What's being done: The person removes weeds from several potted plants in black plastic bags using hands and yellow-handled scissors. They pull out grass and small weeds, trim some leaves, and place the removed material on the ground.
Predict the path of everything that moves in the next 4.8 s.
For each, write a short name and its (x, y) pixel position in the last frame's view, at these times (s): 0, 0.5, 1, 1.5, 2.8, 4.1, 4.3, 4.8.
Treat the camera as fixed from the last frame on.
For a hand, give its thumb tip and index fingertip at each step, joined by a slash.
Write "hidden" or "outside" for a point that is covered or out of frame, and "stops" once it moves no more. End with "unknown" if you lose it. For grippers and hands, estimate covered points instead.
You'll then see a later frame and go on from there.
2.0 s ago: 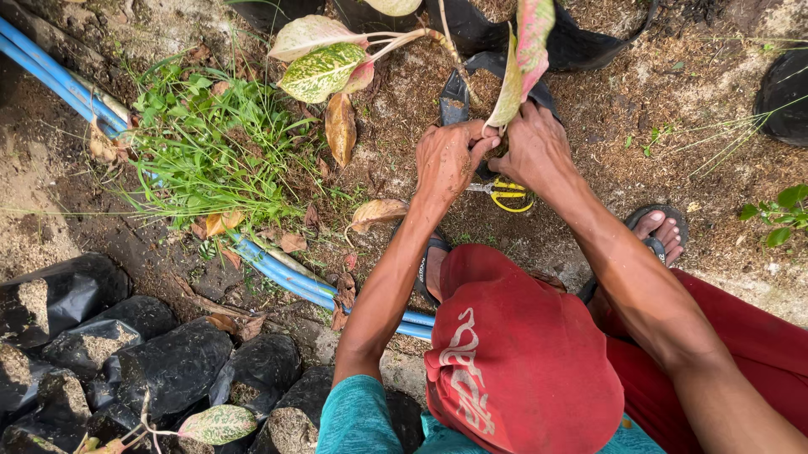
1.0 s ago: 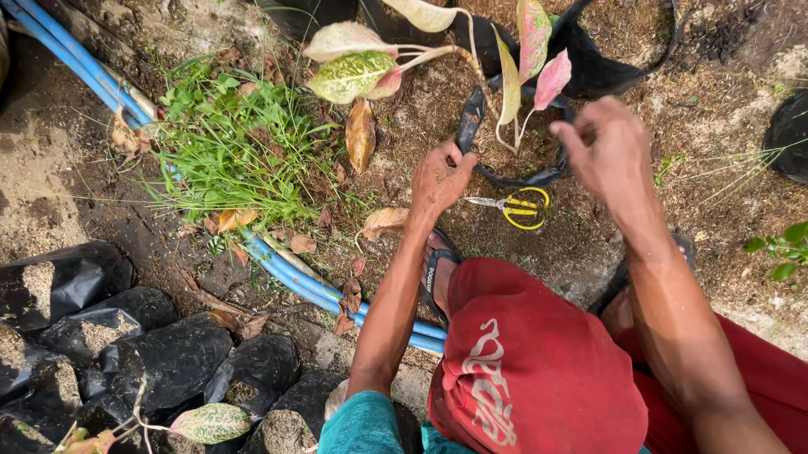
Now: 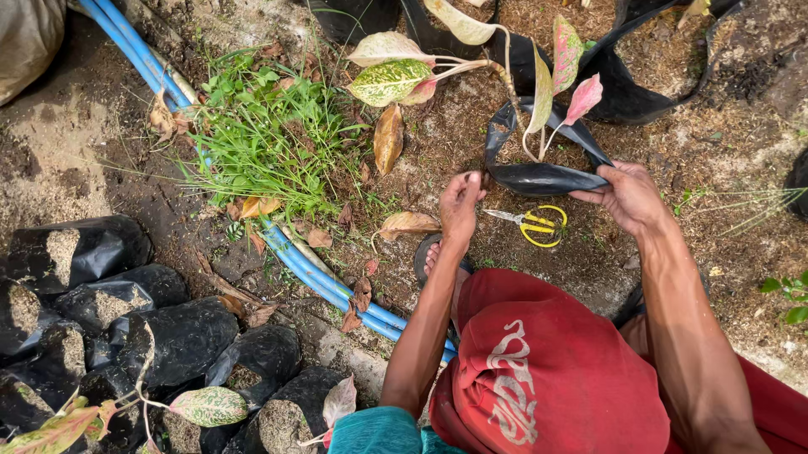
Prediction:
black bag with pink-leaved plant: (540, 149) (468, 150) (454, 113) (475, 99) stops
black plastic bag of soil: (798, 183) (798, 183) (798, 183) (798, 183) outside (787, 177) (804, 177) (802, 175)
bunch of grassy weeds: hidden hidden outside outside (714, 177) (689, 178) (704, 179) (729, 182)
left hand: (476, 175)/(482, 177) (333, 197)/(304, 188) (413, 144)/(412, 132) (602, 175)/(605, 170) (717, 165)/(673, 169) (729, 141)/(752, 129) (737, 158)/(761, 137) (745, 154)/(773, 143)
right hand: (600, 166)/(589, 172) (517, 189)/(517, 191) (480, 162)/(472, 171) outside/(783, 277) outside (774, 176)/(762, 157) (772, 182)/(772, 163) (769, 193)/(778, 177)

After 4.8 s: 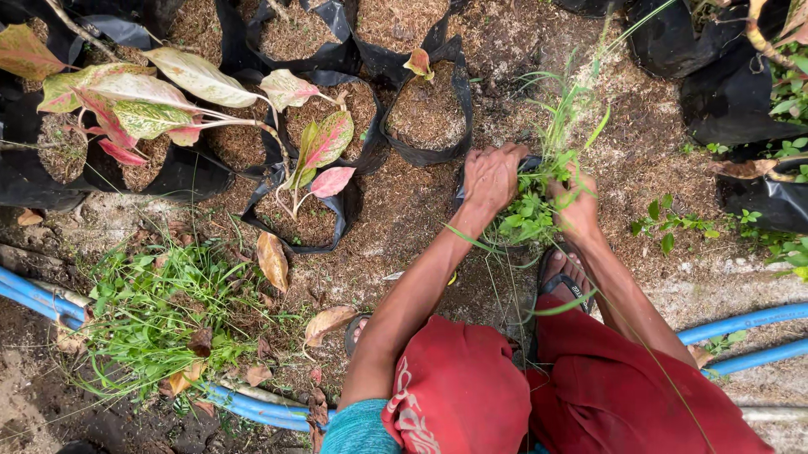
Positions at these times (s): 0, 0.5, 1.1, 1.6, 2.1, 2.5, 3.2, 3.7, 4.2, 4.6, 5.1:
black plastic bag of soil: (511, 202) (511, 204) (507, 205) (506, 194) (506, 200) (515, 197) (510, 191) (512, 189) (523, 195) stops
bunch of grassy weeds: (555, 164) (578, 162) (629, 138) (560, 146) (552, 147) (499, 162) (570, 154) (522, 186) (567, 161) (578, 176) (562, 167)
left hand: (514, 168)/(528, 153) (509, 165)/(524, 145) (502, 171)/(515, 138) (482, 168)/(476, 157) (478, 177)/(476, 167) (492, 202)/(478, 166) (472, 213)/(473, 169) (497, 218)/(493, 174) (501, 207)/(497, 194) (516, 221)/(514, 187) (498, 217)/(512, 191)
right hand: (552, 185)/(552, 171) (562, 176)/(564, 184) (605, 156)/(606, 160) (535, 188)/(550, 182) (533, 179)/(531, 173) (505, 189)/(490, 178) (562, 195)/(553, 171) (535, 212)/(522, 206) (546, 188)/(543, 175) (552, 204)/(555, 190) (540, 197)/(539, 199)

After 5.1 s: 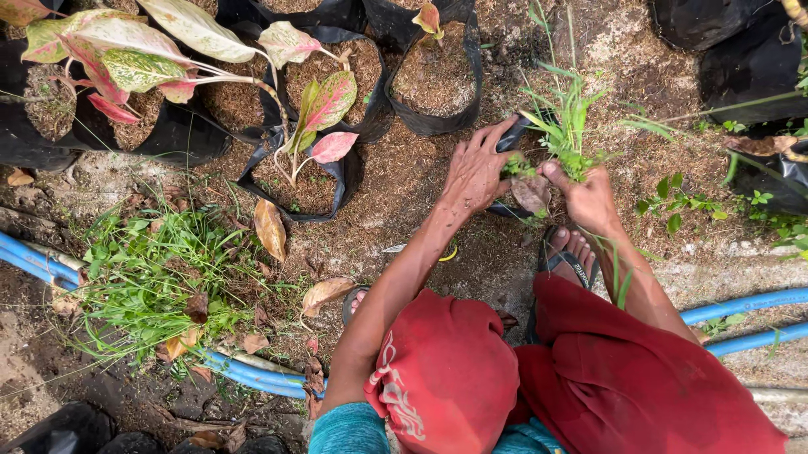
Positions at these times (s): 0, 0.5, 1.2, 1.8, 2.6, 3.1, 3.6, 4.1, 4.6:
bunch of grassy weeds: (568, 141) (637, 99) (523, 170) (571, 146) (593, 103) (492, 144) (631, 98) (570, 116) (616, 121)
left hand: (501, 190)/(517, 163) (508, 189)/(510, 164) (508, 180)/(503, 158) (487, 214)/(502, 187) (478, 155)/(478, 141) (473, 146)/(472, 136) (500, 179)/(498, 139) (521, 172)/(508, 142) (504, 162)/(492, 138)
right hand: (546, 168)/(544, 171) (610, 120)/(601, 134) (543, 212)/(546, 184) (571, 207)/(563, 184) (555, 143)/(557, 139) (511, 168)/(509, 153) (614, 129)/(606, 114) (541, 139)/(537, 132) (590, 139)/(582, 129)

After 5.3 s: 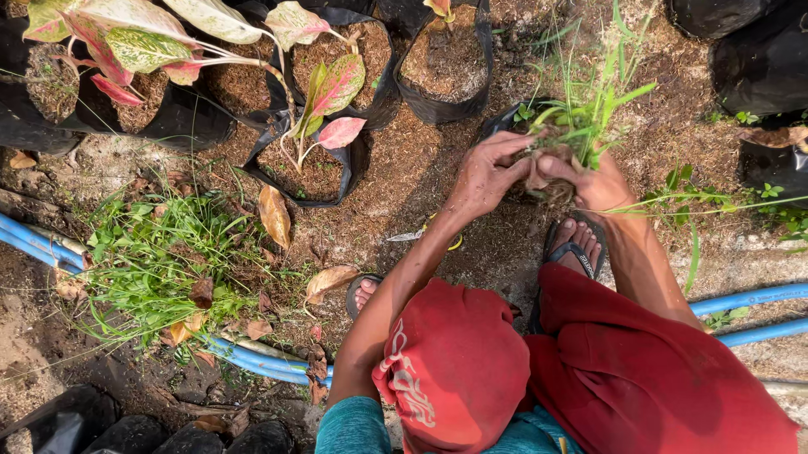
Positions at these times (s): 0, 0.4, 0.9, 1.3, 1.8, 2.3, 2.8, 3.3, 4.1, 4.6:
bunch of grassy weeds: (581, 132) (617, 124) (657, 111) (523, 110) (690, 129) (648, 103) (482, 89) (601, 135) (650, 161) (474, 209)
small brown stem cutting: hidden hidden (498, 182) (471, 171) (475, 168) (483, 150) (495, 149) (481, 139) (521, 117) (477, 133)
left hand: (533, 160)/(537, 136) (547, 186)/(550, 152) (502, 197)/(486, 197) (466, 190)/(456, 194) (478, 183)/(469, 189) (478, 175)/(469, 184) (493, 172)/(484, 183) (484, 155)/(477, 166) (520, 140)/(507, 148) (475, 152)/(472, 162)
right hand: (549, 164)/(548, 152) (607, 151)/(606, 148) (615, 130)/(610, 123) (500, 127)/(497, 120) (649, 157)/(682, 129) (624, 133)/(635, 130) (564, 106)/(547, 93) (610, 133)/(608, 131) (672, 184)/(686, 156) unknown

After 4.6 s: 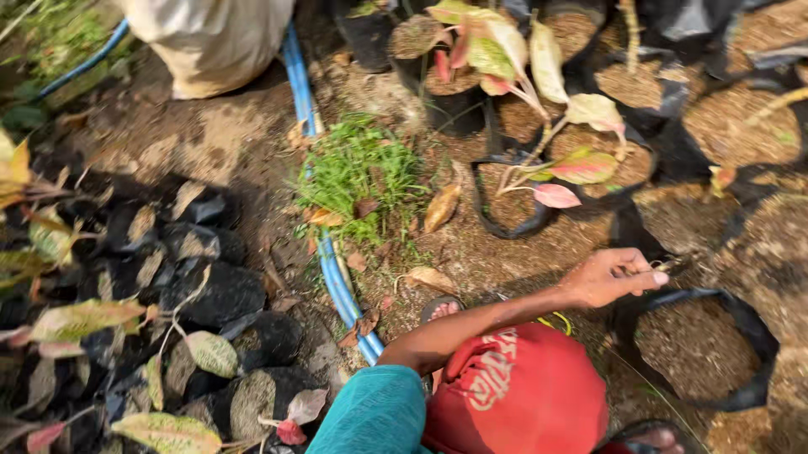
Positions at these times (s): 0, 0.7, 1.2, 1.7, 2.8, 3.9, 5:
black plastic bag of soil: (694, 347) (694, 347) (694, 347) (694, 347) (694, 347) (654, 297) (591, 240)
bunch of grassy weeds: (609, 332) (353, 211) (394, 197) stops
small brown stem cutting: (669, 265) (642, 252) (621, 242) (751, 290) (727, 323) hidden hidden
left hand: (655, 277)/(642, 283) (564, 295)/(567, 290) (609, 244)/(613, 237) (731, 284)/(744, 275) (619, 261)/(616, 246) (581, 282)/(578, 294) (681, 375)/(703, 345)

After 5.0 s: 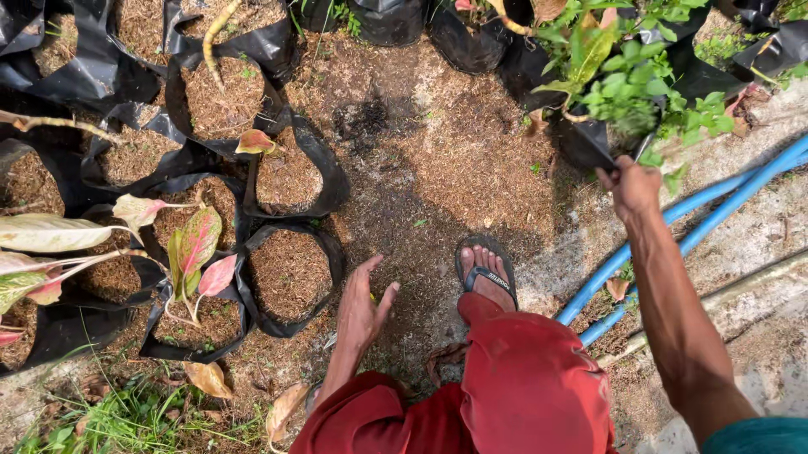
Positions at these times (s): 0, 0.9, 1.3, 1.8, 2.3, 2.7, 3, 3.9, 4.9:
black bag with green-leaved plant: (609, 126) (385, 201) (377, 186) (365, 179) (369, 195) (342, 239) (350, 242) stops
bunch of broad-leaved weeds: hidden (437, 248) (400, 247) (434, 233) (424, 284) (458, 227) (382, 217) (445, 168) (413, 184)
left hand: (397, 284)/(380, 256) (389, 225)/(381, 252) (372, 208)/(386, 215) (364, 199)/(379, 201) (372, 228)/(378, 242) (362, 258)/(343, 248) (351, 249)/(344, 217) (358, 230)/(346, 212) (363, 232)/(352, 217)
right hand: (622, 156)/(621, 163) (444, 232)/(442, 214) (399, 238)/(421, 218) (409, 232)/(416, 233) (420, 284)/(407, 272) (427, 222)/(425, 215) (382, 226)/(370, 195) (426, 175)/(420, 168) (408, 194)/(393, 194)

